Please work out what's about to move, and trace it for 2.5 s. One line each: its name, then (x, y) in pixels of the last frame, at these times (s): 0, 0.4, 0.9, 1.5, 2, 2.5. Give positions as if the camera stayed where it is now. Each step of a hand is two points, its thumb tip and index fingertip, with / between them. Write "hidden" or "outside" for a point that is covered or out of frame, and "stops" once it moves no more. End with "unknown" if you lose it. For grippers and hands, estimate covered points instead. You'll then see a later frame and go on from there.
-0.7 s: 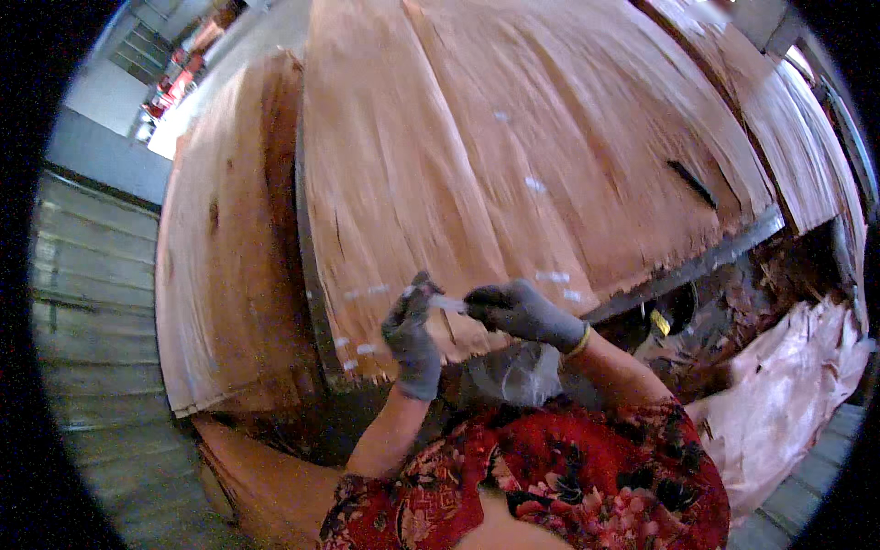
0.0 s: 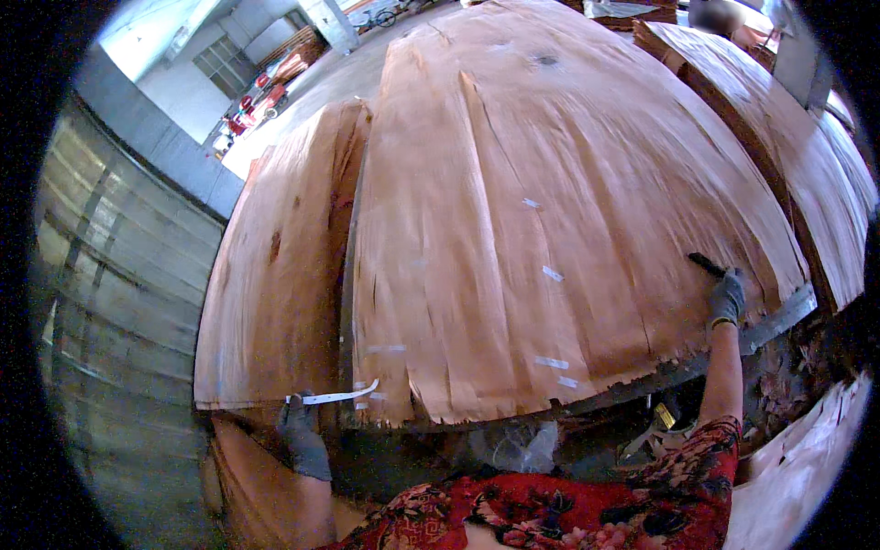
white tape strip: (334, 397) (323, 421) (280, 437) (271, 349) (256, 275) (280, 164)
black utility knife: (708, 265) (695, 268) (415, 316) (402, 315) (391, 252) (367, 189)
left hand: (294, 398)/(300, 397) (277, 428)/(282, 427) (261, 440)/(266, 437) (250, 346)/(253, 342) (251, 267)/(253, 268) (283, 160)/(284, 159)
right hand: (727, 280)/(732, 268) (697, 280)/(700, 281) (467, 317)/(474, 308) (458, 334)/(459, 321) (430, 281)/(440, 273) (394, 218)/(403, 210)

